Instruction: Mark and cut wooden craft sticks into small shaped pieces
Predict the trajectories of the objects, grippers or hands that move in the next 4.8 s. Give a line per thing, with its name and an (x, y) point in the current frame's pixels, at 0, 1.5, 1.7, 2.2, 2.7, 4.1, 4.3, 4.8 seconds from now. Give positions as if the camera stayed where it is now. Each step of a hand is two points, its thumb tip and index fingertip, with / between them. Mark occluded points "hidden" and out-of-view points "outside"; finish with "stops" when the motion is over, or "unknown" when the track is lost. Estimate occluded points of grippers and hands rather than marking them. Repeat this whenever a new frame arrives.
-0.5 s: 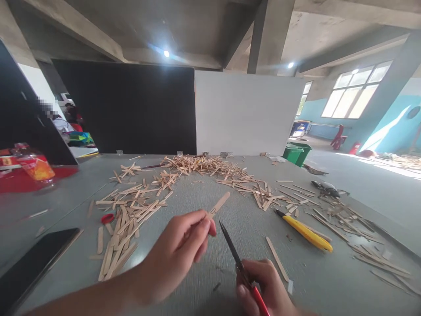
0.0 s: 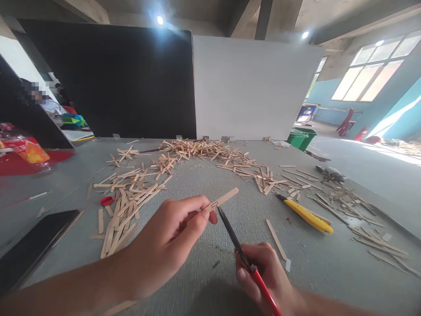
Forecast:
red and yellow handled scissors: (247, 262) (246, 266) (246, 266) (246, 269) (246, 267) (240, 257) (239, 259) (240, 263)
marked wooden craft stick: (214, 205) (213, 207) (213, 207) (214, 207) (216, 209) (205, 202) stops
left hand: (214, 209)/(209, 234) (213, 210)/(202, 239) (212, 211)/(201, 239) (211, 211)/(204, 238) (215, 215)/(206, 242) (211, 206)/(219, 213) (207, 208)/(219, 210) (201, 210)/(216, 201)
right hand: (233, 272)/(250, 280) (229, 272)/(255, 285) (230, 271)/(252, 285) (232, 284)/(251, 288) (234, 274)/(255, 285) (224, 264)/(252, 279) (225, 267)/(252, 281) (228, 272)/(251, 284)

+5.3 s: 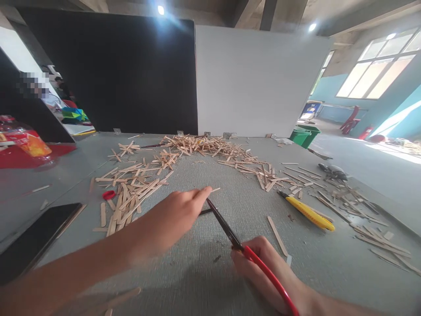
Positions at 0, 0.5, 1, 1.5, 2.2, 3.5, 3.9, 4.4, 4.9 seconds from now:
red and yellow handled scissors: (242, 248) (244, 251) (241, 246) (242, 249) (242, 251) (239, 253) (239, 252) (240, 253) (242, 260)
marked wooden craft stick: (205, 194) (205, 193) (205, 193) (209, 192) (209, 193) (207, 195) (206, 196) (207, 197) (212, 200)
left hand: (199, 209)/(217, 195) (208, 194)/(211, 206) (208, 194)/(215, 200) (209, 193)/(218, 191) (206, 194)/(218, 194) (209, 197)/(219, 199) (208, 199)/(220, 197) (209, 200)/(217, 208) (211, 206)/(225, 199)
right hand: (227, 259)/(256, 275) (224, 257)/(247, 273) (230, 247)/(245, 273) (235, 255)/(236, 262) (235, 257)/(237, 261) (235, 267)/(235, 268) (232, 267)/(244, 273) (234, 265)/(243, 277) (228, 269)/(252, 285)

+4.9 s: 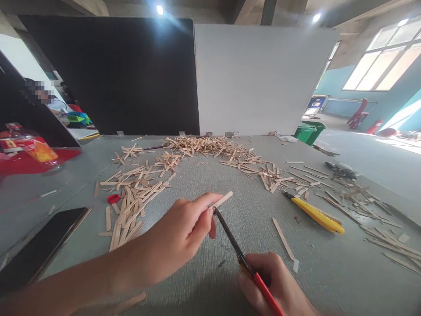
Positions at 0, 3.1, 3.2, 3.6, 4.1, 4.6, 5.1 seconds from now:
red and yellow handled scissors: (247, 266) (244, 242) (247, 242) (246, 238) (247, 248) (251, 254) (249, 259)
marked wooden craft stick: (214, 205) (215, 194) (215, 194) (215, 194) (215, 194) (213, 199) (210, 201)
right hand: (233, 276)/(258, 292) (233, 248)/(258, 274) (233, 250)/(259, 277) (232, 249)/(257, 275) (232, 256)/(261, 276) (233, 258)/(260, 279) (233, 266)/(263, 284)

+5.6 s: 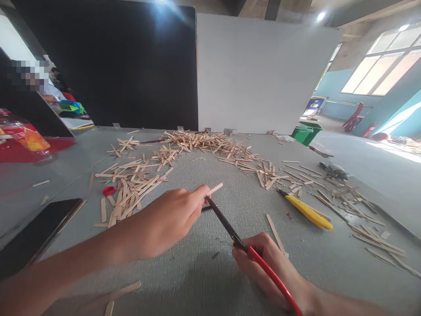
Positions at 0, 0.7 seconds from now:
left hand: (203, 203)/(202, 213) (211, 193)/(215, 206)

